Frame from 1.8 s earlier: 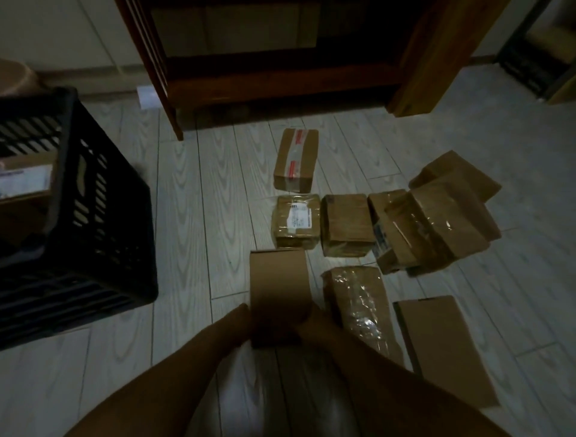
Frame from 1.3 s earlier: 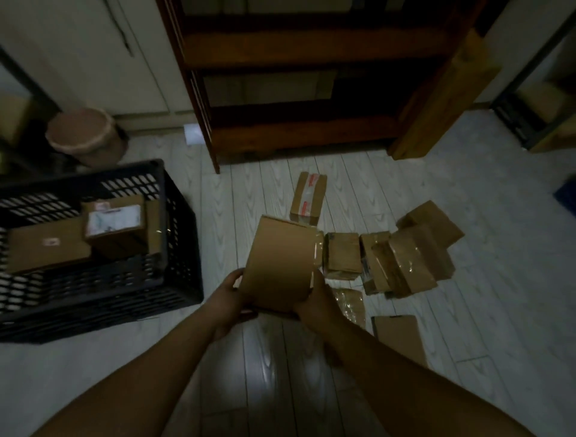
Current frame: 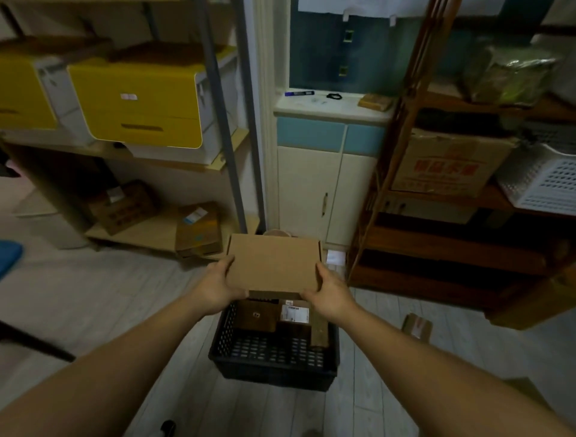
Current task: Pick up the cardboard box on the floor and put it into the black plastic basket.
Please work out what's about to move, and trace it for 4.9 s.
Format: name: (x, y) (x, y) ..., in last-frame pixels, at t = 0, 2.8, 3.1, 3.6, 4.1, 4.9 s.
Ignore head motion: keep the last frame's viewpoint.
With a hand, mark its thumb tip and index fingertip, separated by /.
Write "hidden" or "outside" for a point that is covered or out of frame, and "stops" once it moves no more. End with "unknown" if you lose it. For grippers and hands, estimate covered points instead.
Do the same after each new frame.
plain brown cardboard box: (274, 265) (254, 349) stops
left hand: (252, 294)/(229, 254) (249, 347)/(247, 329) (258, 320)/(252, 297) (350, 299)/(354, 260) outside outside
right hand: (299, 291)/(309, 262) (265, 351)/(271, 332) (277, 324)/(291, 303) (426, 339)/(465, 322) outside outside

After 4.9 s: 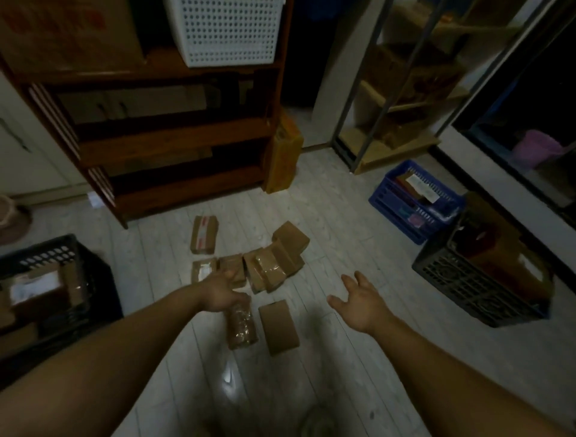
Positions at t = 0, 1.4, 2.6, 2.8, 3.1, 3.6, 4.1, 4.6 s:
flat plain cardboard box: (279, 326) (280, 308) outside outside outside outside outside outside
left hand: (253, 297)/(248, 270) (270, 332)/(264, 307) unknown
right hand: (326, 294)/(344, 272) (290, 325)/(297, 310) outside outside outside outside outside (7, 354)/(15, 335)

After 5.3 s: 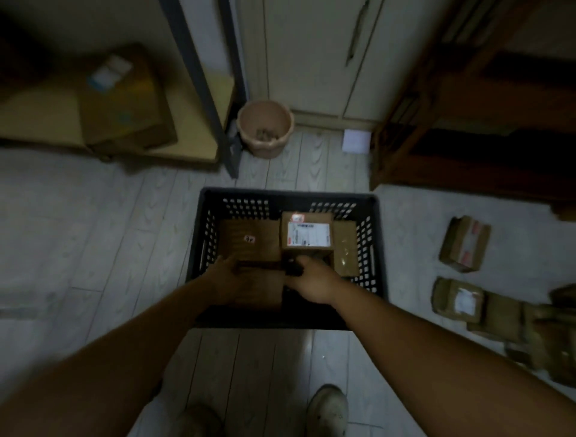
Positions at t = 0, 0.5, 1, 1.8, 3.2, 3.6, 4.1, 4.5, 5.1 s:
taped cardboard box with white and yellow label: (544, 344) (544, 344) (544, 344) (544, 344) outside outside hidden hidden hidden
left hand: (262, 278)/(246, 260) outside/(503, 200) unknown
right hand: (282, 280)/(284, 269) outside unknown

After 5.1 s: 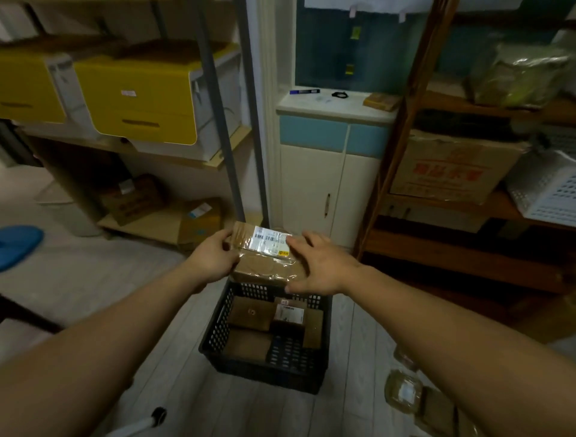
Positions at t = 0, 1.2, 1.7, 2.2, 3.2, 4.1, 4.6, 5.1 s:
taped cardboard box with white and yellow label: (268, 255) (280, 340) (283, 340) (286, 339) (288, 338) stops
left hand: (244, 250)/(238, 225) (268, 343)/(268, 333) (274, 345)/(274, 331) (278, 347)/(278, 329) (280, 346)/(280, 328) (340, 304)/(342, 278) (564, 419)/(550, 357) outside
right hand: (285, 286)/(286, 230) (286, 354)/(288, 340) (292, 351)/(294, 341) (297, 349)/(298, 338) (300, 351)/(301, 336) (428, 340)/(449, 335) outside outside

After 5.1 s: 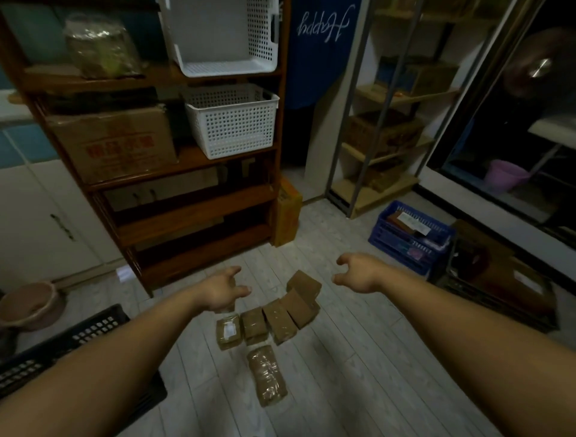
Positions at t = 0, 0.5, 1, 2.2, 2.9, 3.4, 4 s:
long cardboard box with clear tape: (279, 321) (279, 321) (278, 318) (241, 220) outside outside outside
left hand: (249, 286)/(240, 263) (269, 289)/(269, 289) (280, 323)/(277, 324) (235, 240)/(218, 221) outside outside outside
right hand: (330, 276)/(339, 257) (314, 275)/(317, 272) (289, 326)/(291, 322) (255, 227)/(257, 211) (14, 257)/(29, 235) outside outside

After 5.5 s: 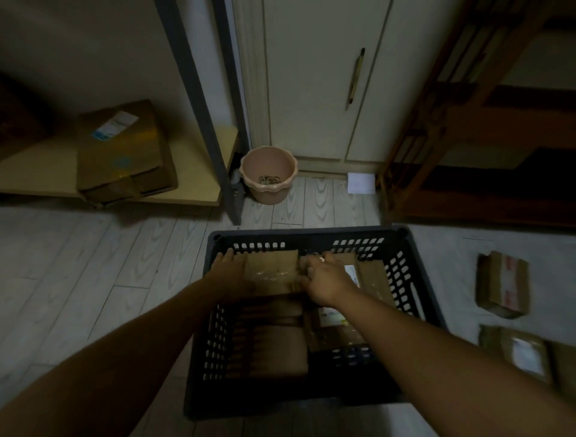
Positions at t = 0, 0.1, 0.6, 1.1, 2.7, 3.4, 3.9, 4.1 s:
left hand: (258, 282)/(245, 249) (256, 267)/(244, 241) unknown
right hand: (298, 276)/(304, 258) (322, 261)/(330, 254) unknown

